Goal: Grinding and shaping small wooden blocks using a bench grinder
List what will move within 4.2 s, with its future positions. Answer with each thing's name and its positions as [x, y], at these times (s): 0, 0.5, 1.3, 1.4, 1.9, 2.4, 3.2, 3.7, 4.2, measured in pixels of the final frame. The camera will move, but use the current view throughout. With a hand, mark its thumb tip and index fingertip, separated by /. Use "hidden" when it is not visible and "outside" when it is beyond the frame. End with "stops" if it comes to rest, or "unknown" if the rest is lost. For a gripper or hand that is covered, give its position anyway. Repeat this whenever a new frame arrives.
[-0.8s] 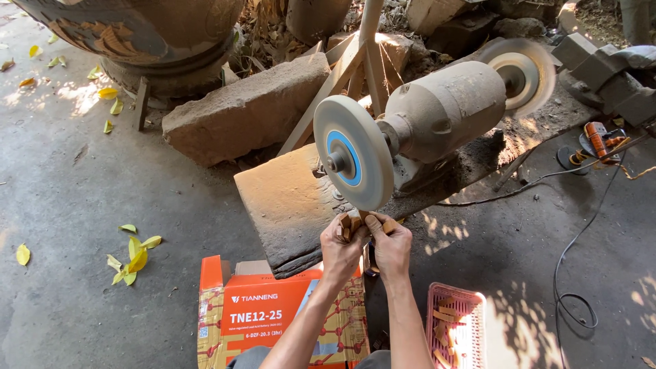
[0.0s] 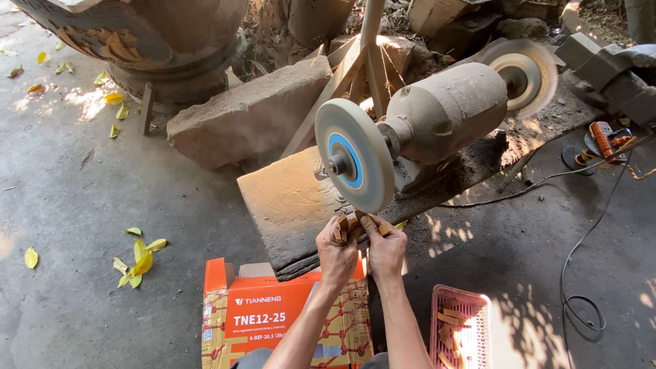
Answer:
bunch of small wooden blocks: [342, 229] [344, 227] [350, 227] [349, 227] [348, 227] [348, 227] [333, 227] [341, 220] [320, 224]
left hand: [366, 227]/[359, 221] [366, 228]/[360, 223] [373, 226]/[367, 220] [373, 224]/[365, 218] [370, 226]/[363, 219] [373, 225]/[364, 218] [364, 231]/[357, 229] [366, 214]/[361, 217] [343, 220]/[339, 221]
right hand: [356, 218]/[359, 218] [360, 216]/[363, 217] [366, 213]/[367, 217] [365, 214]/[367, 218] [361, 214]/[364, 218] [361, 214]/[364, 216] [368, 219]/[375, 215] [380, 214]/[385, 217] [357, 215]/[362, 214]

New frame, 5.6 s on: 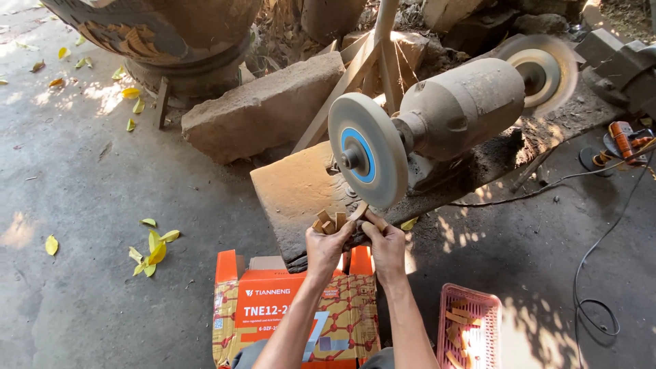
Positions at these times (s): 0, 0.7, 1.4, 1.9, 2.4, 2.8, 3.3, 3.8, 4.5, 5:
bunch of small wooden blocks: [328, 222] [335, 227] [345, 218] [326, 219] [341, 217] [340, 219] [340, 219] [344, 221] [345, 231] [349, 236]
small wooden block: [359, 211] [371, 223] [375, 216] [355, 208] [369, 211] [367, 216] [366, 217] [372, 217] [371, 231] [376, 227]
left hand: [354, 223]/[347, 223] [361, 228]/[355, 230] [366, 216]/[360, 217] [344, 212]/[338, 209] [368, 217]/[358, 213] [363, 221]/[354, 218] [368, 219]/[360, 215] [373, 218]/[366, 218] [358, 226]/[366, 249] [375, 244]/[372, 234]
right hand: [363, 226]/[365, 211] [368, 223]/[373, 214] [381, 208]/[384, 214] [357, 211]/[360, 215] [372, 215]/[370, 211] [366, 216]/[365, 219] [368, 220]/[369, 210] [376, 222]/[376, 210] [358, 233]/[365, 237] [381, 228]/[379, 224]

